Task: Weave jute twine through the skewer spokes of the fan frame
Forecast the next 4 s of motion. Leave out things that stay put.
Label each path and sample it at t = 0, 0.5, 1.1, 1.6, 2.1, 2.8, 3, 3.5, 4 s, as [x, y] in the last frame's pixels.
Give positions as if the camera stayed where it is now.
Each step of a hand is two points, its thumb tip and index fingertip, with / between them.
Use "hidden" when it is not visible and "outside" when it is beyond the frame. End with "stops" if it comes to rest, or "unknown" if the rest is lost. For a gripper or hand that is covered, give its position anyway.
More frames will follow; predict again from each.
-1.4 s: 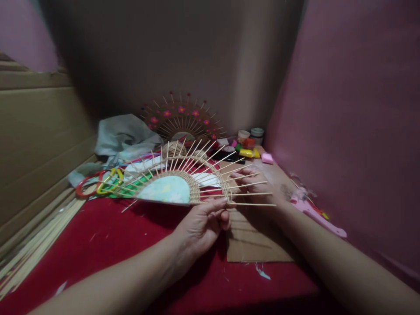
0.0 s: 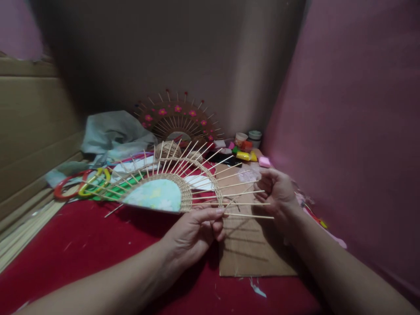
jute twine strand: [235, 201] [238, 199] [239, 187] [234, 193] [226, 195] [224, 193] [225, 191] [229, 183] [232, 183]
right hand: [261, 173]/[275, 183] [268, 165]/[279, 179] [237, 181]/[236, 177] [241, 182]/[236, 179] [230, 185]/[226, 175] [228, 182]/[224, 174] [230, 178]/[227, 171] [239, 170]/[242, 165] [243, 164]/[243, 166]

